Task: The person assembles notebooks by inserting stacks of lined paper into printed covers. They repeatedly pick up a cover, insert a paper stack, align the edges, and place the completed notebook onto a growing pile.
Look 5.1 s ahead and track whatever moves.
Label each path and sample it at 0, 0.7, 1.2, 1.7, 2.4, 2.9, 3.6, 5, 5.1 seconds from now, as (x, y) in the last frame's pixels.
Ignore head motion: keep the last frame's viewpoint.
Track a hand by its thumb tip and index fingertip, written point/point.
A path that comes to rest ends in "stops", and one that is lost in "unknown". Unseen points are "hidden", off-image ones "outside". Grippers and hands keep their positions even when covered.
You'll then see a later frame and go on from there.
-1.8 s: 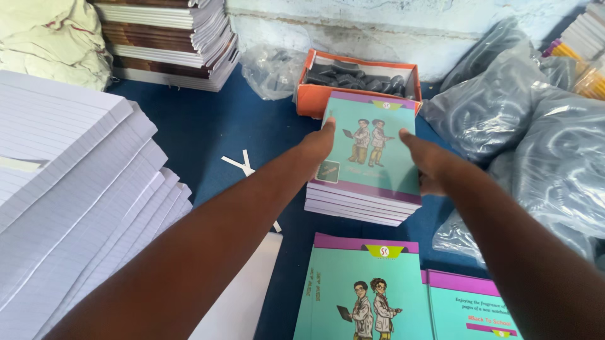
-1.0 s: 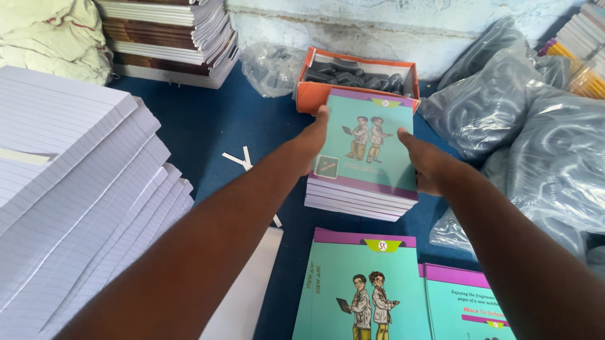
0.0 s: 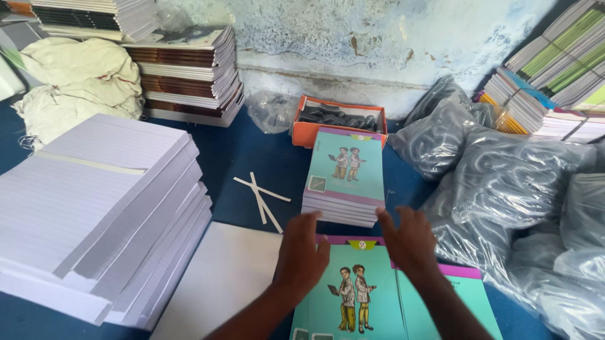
teal front cover with two students: (352, 296) (357, 304) (354, 305) (359, 310) (363, 317) (362, 311) (358, 307) stops
thin white paper strip: (90, 164) (90, 164) (90, 164) (90, 164) (90, 164) (90, 164) (90, 164) (200, 196) (203, 209)
left hand: (324, 239)/(318, 214) (341, 336)/(344, 306) outside/(337, 319) outside/(340, 323) outside/(328, 325) (256, 337)/(260, 304) (105, 255)/(92, 215) (210, 262)/(223, 247) (223, 286)/(240, 274)
right hand: (380, 210)/(400, 210) (372, 312)/(388, 300) outside/(379, 337) outside outside/(381, 337) outside/(377, 335) outside/(367, 333) (293, 290)/(289, 289) (286, 276)/(271, 282)

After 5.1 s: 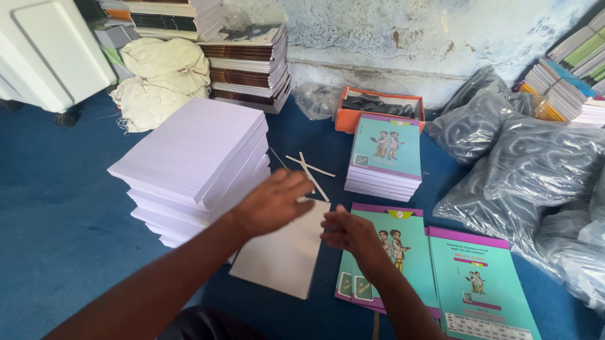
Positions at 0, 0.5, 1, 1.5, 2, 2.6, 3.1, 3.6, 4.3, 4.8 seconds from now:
thin white paper strip: (279, 159) (293, 174) (304, 185) (313, 194) (312, 171) stops
thin stack of lined paper: (192, 146) (192, 146) (192, 146) (192, 146) (192, 146) (192, 146) (198, 138) (196, 133) stops
left hand: (297, 211)/(308, 204) (300, 239)/(305, 236) (298, 251)/(299, 250) (293, 249)/(305, 241) (270, 252)/(278, 243) (227, 222)/(239, 198) (195, 200)/(196, 172) (186, 180)/(186, 163) (183, 175)/(177, 162) (180, 170)/(171, 157)
right hand: (341, 209)/(326, 219) (320, 220)/(313, 228) (310, 223)/(299, 231) (311, 193)/(311, 192) (320, 174)/(323, 162) (306, 208)/(316, 192) (303, 207)/(313, 191) (288, 193)/(290, 178) (225, 138)/(232, 160) (209, 131)/(221, 155)

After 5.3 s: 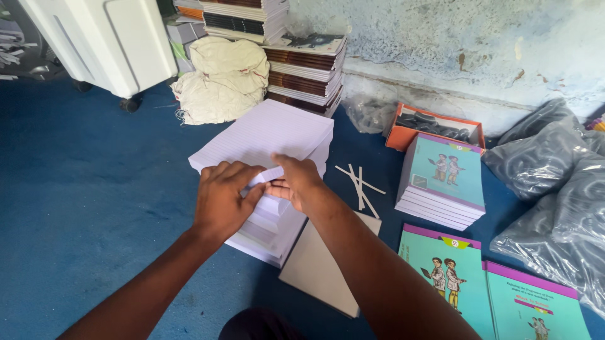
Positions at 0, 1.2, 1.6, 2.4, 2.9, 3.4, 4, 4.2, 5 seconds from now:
teal front cover with two students: (444, 281) (444, 281) (444, 281) (444, 281) (444, 281) (444, 281) (467, 292) stops
thin stack of lined paper: (266, 137) (319, 140) (384, 160) (428, 264) (414, 286) (409, 281) (395, 271) stops
left hand: (263, 190)/(262, 173) (243, 149)/(248, 148) (337, 168)/(321, 154) (403, 263)/(384, 245) (395, 286)/(375, 271) (389, 290)/(374, 267) (380, 278)/(359, 261) stops
right hand: (274, 153)/(274, 163) (353, 167)/(349, 159) (422, 196)/(421, 183) (471, 310)/(471, 292) (456, 333)/(453, 312) (452, 326)/(449, 314) (462, 328)/(495, 338) (462, 329)/(499, 336) (490, 318)/(488, 317)

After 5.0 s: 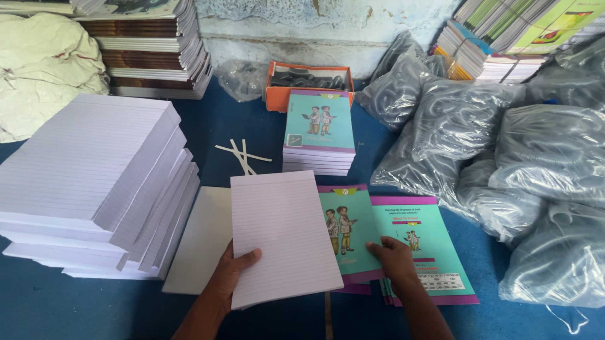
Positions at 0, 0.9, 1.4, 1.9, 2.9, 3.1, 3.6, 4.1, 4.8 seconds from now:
teal front cover with two students: (340, 230) (420, 202) (329, 225) (320, 236) (311, 236) (313, 237) (309, 238) stops
thin stack of lined paper: (282, 236) (302, 236) (279, 240) (274, 245) (311, 296) (311, 296) (313, 299) (312, 300) (343, 225)
left hand: (262, 248)/(249, 236) (283, 249)/(272, 235) (287, 252)/(280, 235) (290, 249)/(282, 239) (261, 234)/(281, 244) (263, 236)/(281, 245) (264, 238)/(278, 247) (273, 235)/(281, 243) (288, 250)/(279, 236)
right hand: (369, 244)/(370, 243) (451, 229)/(453, 225) (364, 244)/(362, 241) (354, 255)/(364, 243) (344, 254)/(354, 239) (345, 254)/(354, 240) (343, 255)/(353, 241) (340, 258)/(353, 239) (338, 262)/(357, 249)

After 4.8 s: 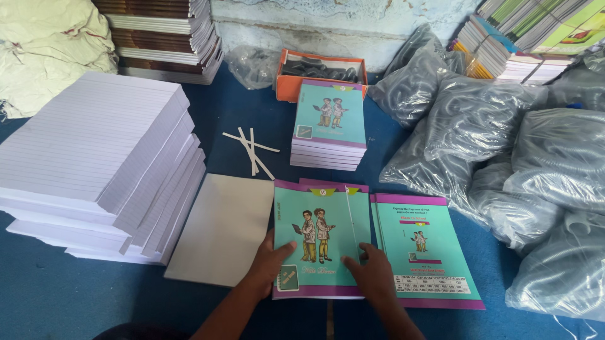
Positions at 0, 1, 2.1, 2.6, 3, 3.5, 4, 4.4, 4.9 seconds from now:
teal front cover with two students: (317, 237) (310, 225) (301, 217) (291, 210) (306, 223) (317, 237) (318, 238) (321, 232) (329, 214)
thin stack of lined paper: (351, 222) (317, 286) (317, 277) (304, 273) (309, 285) (315, 300) (317, 301) (358, 192) (325, 158)
teal back cover with printed table: (422, 246) (427, 246) (433, 226) (357, 235) (363, 240) (370, 206) (368, 205) hidden hidden
left hand: (294, 244)/(285, 229) (287, 236)/(280, 223) (277, 231)/(276, 218) (267, 226)/(266, 214) (282, 234)/(278, 222) (294, 244)/(290, 231) (295, 245)/(289, 235) (299, 241)/(293, 232) (301, 239)/(295, 234)
right hand: (344, 259)/(363, 247) (382, 269)/(405, 250) (451, 223)/(453, 227) (378, 231)/(380, 226) (368, 243)/(364, 241) (362, 236)/(348, 248) (347, 242)/(348, 248) (350, 232)/(355, 222) (348, 205)/(343, 183)

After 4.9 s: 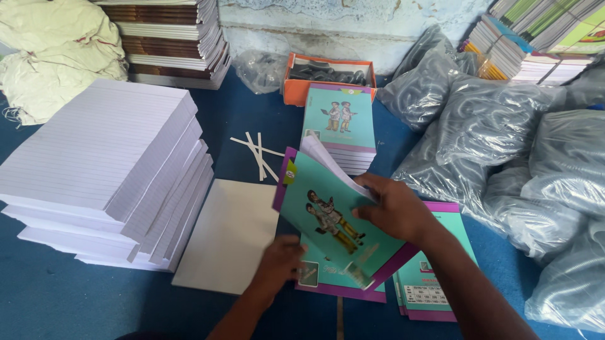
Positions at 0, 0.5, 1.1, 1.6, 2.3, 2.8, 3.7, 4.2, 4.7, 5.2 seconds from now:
teal front cover with two students: (336, 222) (339, 230) (341, 228) (342, 228) (343, 229) (340, 230) (330, 231) (327, 231) (340, 234) (345, 248)
thin stack of lined paper: (331, 165) (323, 191) (342, 195) (352, 195) (353, 201) (351, 203) (318, 203) (315, 203) (326, 182) (382, 202)
left hand: (307, 246)/(301, 242) (309, 214)/(270, 165) (303, 207)/(292, 197) (305, 209)/(296, 193) (295, 210)/(295, 203) (292, 211)/(291, 205) (290, 211)/(290, 206) (290, 211)/(291, 201) (294, 189)/(294, 170) (267, 257)/(236, 229)
right hand: (354, 213)/(350, 190) (359, 221)/(346, 193) (385, 229)/(392, 212) (402, 236)/(401, 218) (402, 232)/(402, 221) (401, 229)/(403, 214) (338, 228)/(345, 210) (335, 230)/(333, 206) (340, 216)/(341, 209) (365, 236)/(364, 236)

